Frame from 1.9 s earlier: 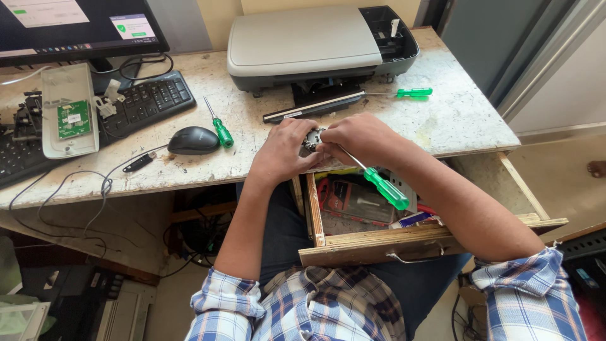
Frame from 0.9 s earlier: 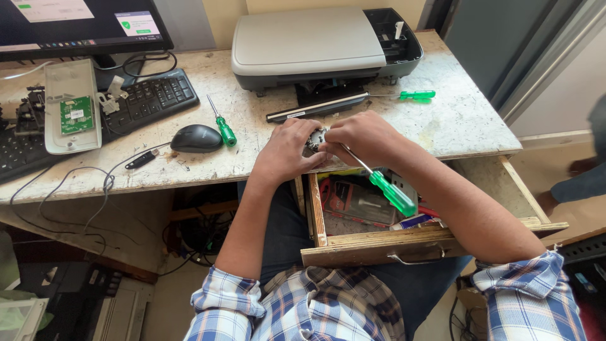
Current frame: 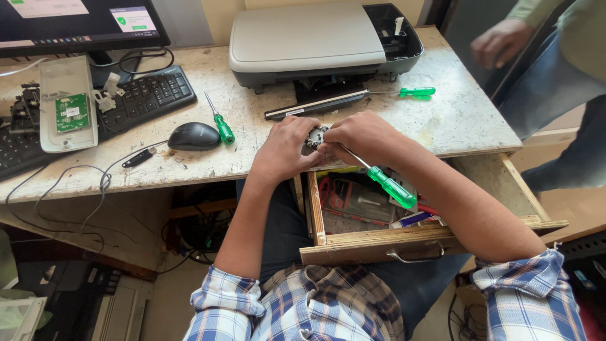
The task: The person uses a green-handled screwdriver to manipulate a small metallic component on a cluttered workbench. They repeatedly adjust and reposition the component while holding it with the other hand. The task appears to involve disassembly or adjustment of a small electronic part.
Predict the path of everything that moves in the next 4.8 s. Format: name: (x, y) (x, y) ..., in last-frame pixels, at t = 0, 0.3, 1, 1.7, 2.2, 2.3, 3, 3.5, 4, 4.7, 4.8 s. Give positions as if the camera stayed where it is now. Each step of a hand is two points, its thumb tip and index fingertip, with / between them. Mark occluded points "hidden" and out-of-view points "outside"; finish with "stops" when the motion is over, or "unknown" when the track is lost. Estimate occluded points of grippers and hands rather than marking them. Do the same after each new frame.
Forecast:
large green-handled screwdriver: (374, 172) (375, 174) (372, 172) (390, 162) (377, 163) (388, 162) (387, 159) (377, 156) (394, 151) (394, 141) (395, 139)
right hand: (333, 147)/(337, 148) (326, 141)/(336, 140) (332, 148)/(337, 147) (326, 128)/(345, 129) (319, 136)/(333, 135) (325, 126)/(338, 126) (321, 131)/(339, 134) (317, 144)/(333, 149) (335, 117)/(322, 123) (327, 121)/(321, 140) (329, 120)/(320, 139)

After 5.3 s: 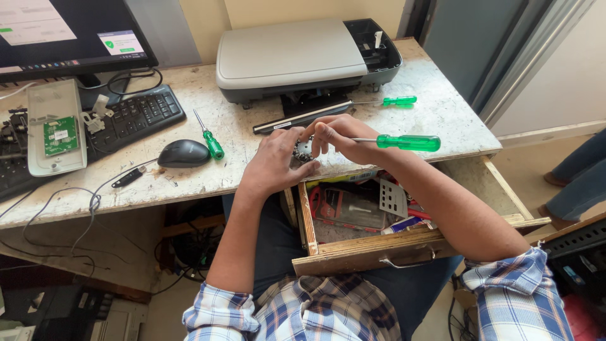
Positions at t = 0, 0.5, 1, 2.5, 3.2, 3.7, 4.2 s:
large green-handled screwdriver: (382, 141) (380, 137) (382, 125) (369, 151) (373, 142) (371, 132) (381, 134)
left hand: (321, 167)/(304, 134) (320, 167)/(304, 140) (318, 163)/(303, 137) (317, 162)/(305, 134) (319, 162)/(305, 134) (315, 165)/(304, 137) (307, 160)/(303, 140)
right hand: (317, 126)/(304, 141) (321, 125)/(309, 142) (324, 118)/(314, 137) (313, 139)/(317, 137) (314, 137)/(324, 135) (315, 129)/(327, 136) (316, 129)/(327, 143)

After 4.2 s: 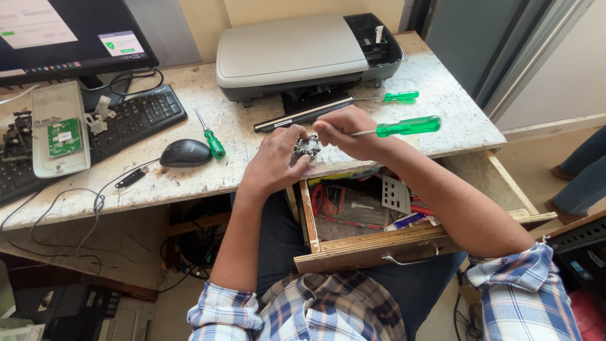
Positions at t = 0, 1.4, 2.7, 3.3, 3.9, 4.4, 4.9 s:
large green-handled screwdriver: (381, 131) (377, 128) (370, 134) (370, 133) (372, 143) stops
right hand: (315, 127)/(326, 140) (312, 129)/(323, 146) (307, 139)/(321, 150) (304, 140)/(313, 141) (303, 136)/(313, 140) stops

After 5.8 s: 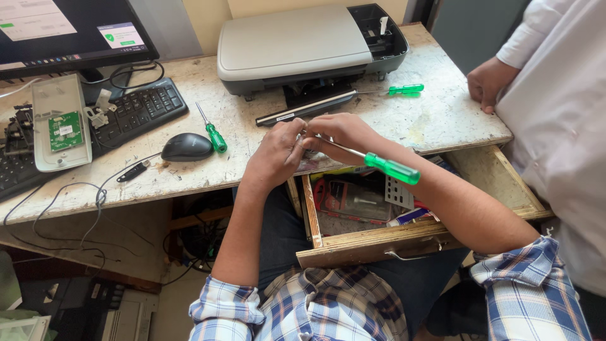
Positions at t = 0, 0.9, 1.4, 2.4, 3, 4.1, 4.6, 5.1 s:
large green-handled screwdriver: (368, 158) (328, 198) (317, 200) (318, 206) (316, 198) (318, 194) (323, 195) (323, 197)
right hand: (303, 146)/(310, 140) (317, 157)/(308, 152) (322, 156)/(309, 153) (324, 166)/(310, 166) (311, 159)/(305, 158) (306, 135)/(305, 120) (305, 144)/(304, 124) (305, 146)/(303, 123)

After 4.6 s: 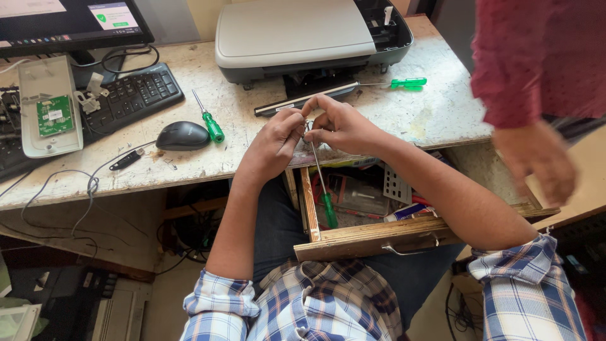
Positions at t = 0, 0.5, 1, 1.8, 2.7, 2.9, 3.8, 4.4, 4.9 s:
left hand: (303, 128)/(306, 123) (303, 128)/(305, 123) (306, 131)/(307, 127) (307, 146)/(315, 140) (307, 152)/(314, 149) (307, 151)/(313, 148) (306, 154)/(311, 152) (304, 151)/(305, 144) (305, 154)/(309, 145)
right hand: (307, 136)/(306, 115) (307, 139)/(305, 114) (308, 140)/(306, 116) (311, 145)/(314, 129) (320, 147)/(318, 143) (319, 147)/(318, 144) (319, 153)/(316, 149) stops

